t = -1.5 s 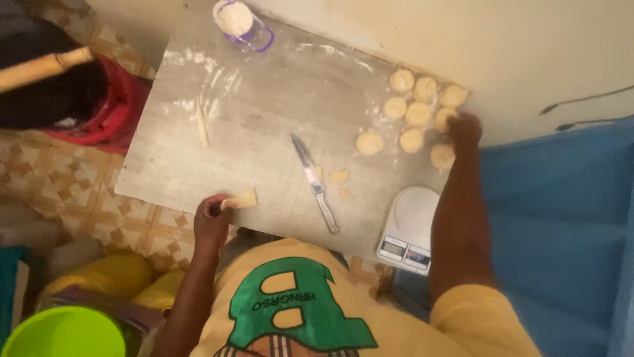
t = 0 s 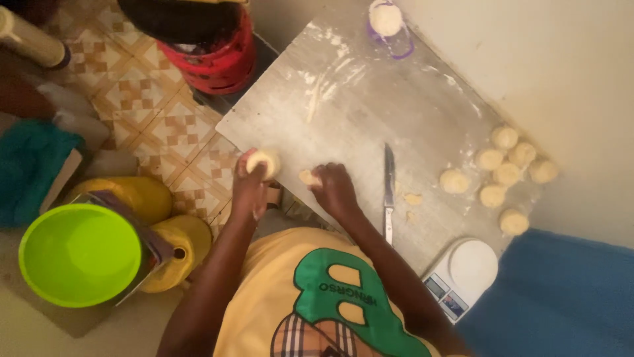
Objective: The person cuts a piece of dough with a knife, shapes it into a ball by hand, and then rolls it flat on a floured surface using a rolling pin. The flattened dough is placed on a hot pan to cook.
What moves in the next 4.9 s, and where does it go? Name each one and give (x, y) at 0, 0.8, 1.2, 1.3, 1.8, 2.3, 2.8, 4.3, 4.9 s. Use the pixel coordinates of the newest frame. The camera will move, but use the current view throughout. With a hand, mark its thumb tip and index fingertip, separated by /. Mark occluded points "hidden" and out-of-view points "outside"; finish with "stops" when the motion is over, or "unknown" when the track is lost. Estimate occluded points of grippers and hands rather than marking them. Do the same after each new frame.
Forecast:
round dough ball: (263, 164) (314, 171) (327, 178) (326, 180) (327, 185) (334, 184) (344, 170) (356, 182) (350, 180)
flat dough piece: (310, 178) (333, 171) (334, 180) (336, 182) (347, 183) (347, 190) (341, 190) (357, 185) (354, 185)
left hand: (262, 167)/(250, 154) (313, 167)/(307, 156) (321, 167)/(322, 163) (321, 171)/(323, 163) (323, 186)/(325, 173) (328, 192)/(322, 174) (330, 168)/(324, 154) (339, 171)/(325, 157) (335, 171)/(324, 156)
right hand: (312, 188)/(314, 173) (329, 174)/(331, 167) (331, 183)/(326, 173) (328, 186)/(330, 175) (340, 193)/(339, 184) (342, 181)/(340, 175) (348, 185)/(344, 182) (352, 189)/(358, 179) (354, 189)/(358, 177)

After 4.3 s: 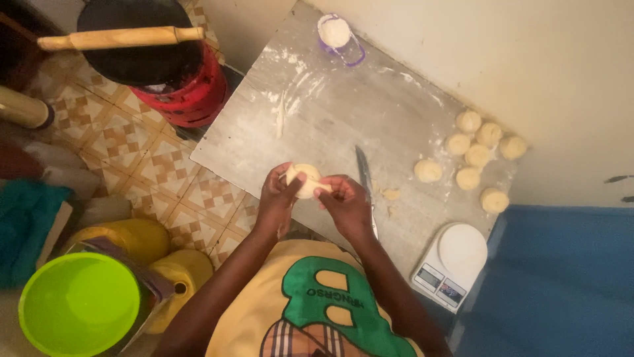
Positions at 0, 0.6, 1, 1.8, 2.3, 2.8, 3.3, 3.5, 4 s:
round dough ball: (302, 179) (297, 180) (299, 178) (310, 178) (313, 181) (313, 177) (306, 176) (317, 178) (312, 187)
left hand: (302, 175)/(290, 165) (300, 177)/(291, 165) (298, 170)/(300, 166) (304, 176)/(310, 159) (305, 173)/(308, 160) (307, 180)/(311, 160) (316, 189)/(303, 160) (304, 178)/(312, 160) (304, 182)/(309, 173)
right hand: (317, 191)/(322, 181) (318, 190)/(320, 178) (320, 190)/(321, 181) (331, 189)/(331, 180) (326, 189)/(329, 179) (342, 178)/(335, 169) (320, 189)/(328, 179) (324, 183)/(331, 180) (336, 176)/(341, 161)

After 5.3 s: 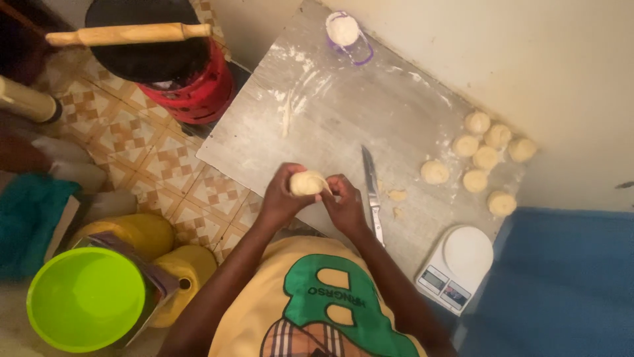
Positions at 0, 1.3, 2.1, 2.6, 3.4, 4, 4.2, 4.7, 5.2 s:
round dough ball: (306, 183) (309, 178) (301, 175) (310, 182) (311, 179) (321, 183) (332, 181) (334, 191) (355, 208)
left hand: (321, 198)/(302, 169) (320, 193)/(308, 174) (309, 178)/(297, 160) (311, 181)/(300, 172) (315, 180)/(304, 164) (318, 192)/(320, 166) (326, 193)/(322, 164) (331, 198)/(316, 165) (362, 218)/(349, 181)
right hand: (322, 189)/(324, 185) (329, 179)/(326, 174) (318, 190)/(319, 181) (327, 186)/(327, 180) (326, 192)/(324, 178) (320, 194)/(333, 161) (332, 190)/(337, 168) (341, 198)/(337, 172) (371, 178)/(357, 197)

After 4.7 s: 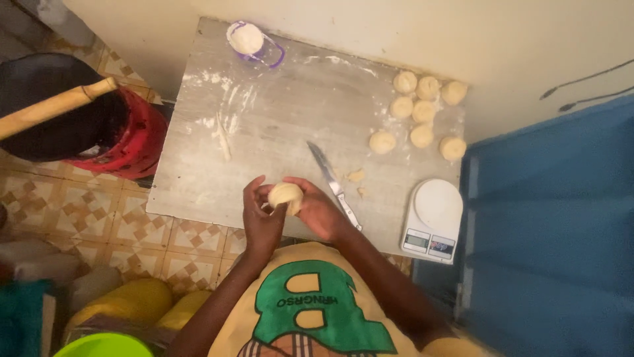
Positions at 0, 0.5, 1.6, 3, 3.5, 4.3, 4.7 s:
round dough ball: (285, 197) (310, 205) (288, 189) stops
kitchen knife: (334, 184) (334, 184) (317, 191) (342, 171) stops
small dough scraps: (356, 176) (356, 176) (326, 179) (281, 189) (272, 186) (170, 199) (118, 186)
left hand: (284, 205)/(259, 179) (320, 214)/(297, 182) (299, 199)/(281, 180) (287, 190)/(286, 183) (262, 183)/(258, 177) (174, 200)/(170, 188) (111, 189)/(111, 180)
right hand: (294, 202)/(284, 177) (318, 172)/(313, 193) (330, 184)/(331, 173) (361, 187)/(363, 183) (353, 181)/(353, 179) (220, 170)/(221, 164) (217, 141)/(218, 140)

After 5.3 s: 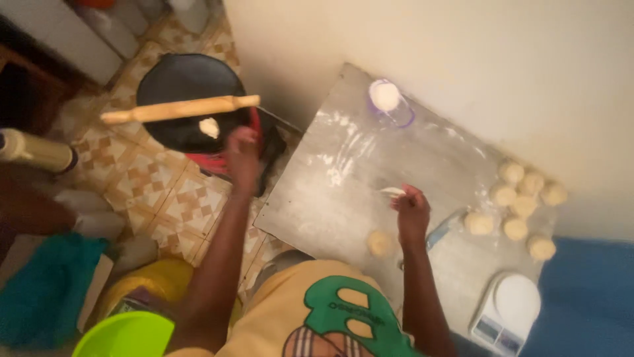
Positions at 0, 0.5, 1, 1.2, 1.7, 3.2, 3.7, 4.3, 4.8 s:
round dough ball: (379, 243) (379, 243) (378, 237) (383, 240) (384, 241) (398, 246) (362, 250) (351, 249) (349, 260)
kitchen knife: (436, 235) (436, 235) (436, 235) (436, 235) (436, 235) (436, 235) (436, 235) (441, 234) (469, 251)
thin dough strip: (392, 191) (475, 248) (470, 251) stops
left hand: (248, 135)/(251, 144) (364, 243)/(369, 224) (400, 247)/(397, 233) (407, 253)/(403, 236) (415, 255)/(407, 233) (421, 266)/(415, 250) (380, 259)/(379, 252) (379, 254)/(365, 244) (370, 263)/(360, 259)
right hand: (403, 197)/(404, 189) (480, 251)/(484, 247) (509, 323)/(532, 327) (525, 353)/outside (523, 339)/(537, 347) unknown

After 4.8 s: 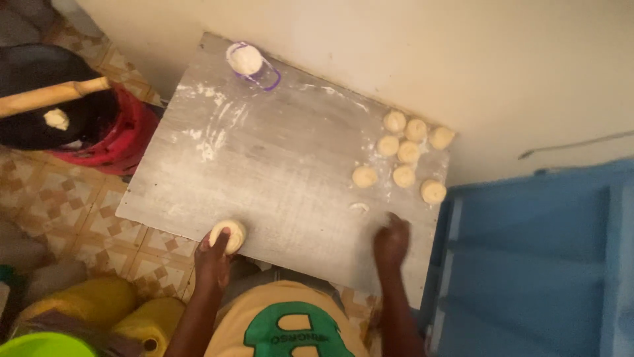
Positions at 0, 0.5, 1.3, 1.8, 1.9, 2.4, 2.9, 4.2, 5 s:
round dough ball: (228, 236) (172, 242) (10, 269) (60, 202) (74, 193) (119, 172) (124, 189) hidden (227, 182)
kitchen knife: (357, 207) (386, 220) stops
left hand: (225, 231)/(223, 229) (168, 233)/(163, 233) (11, 268)/(7, 264) (59, 196)/(63, 190) (75, 189)/(74, 179) (122, 175)/(120, 163) (124, 192)/(124, 178) (135, 176)/(145, 173) (135, 189)/(140, 183)
right hand: (382, 230)/(385, 216) (318, 171)/(319, 164) (244, 53)/(246, 56) (260, 107)/(272, 100) (281, 120)/(290, 110) (245, 152)/(250, 147) (167, 162)/(165, 141) (177, 148)/(181, 120) (226, 185)/(239, 168)

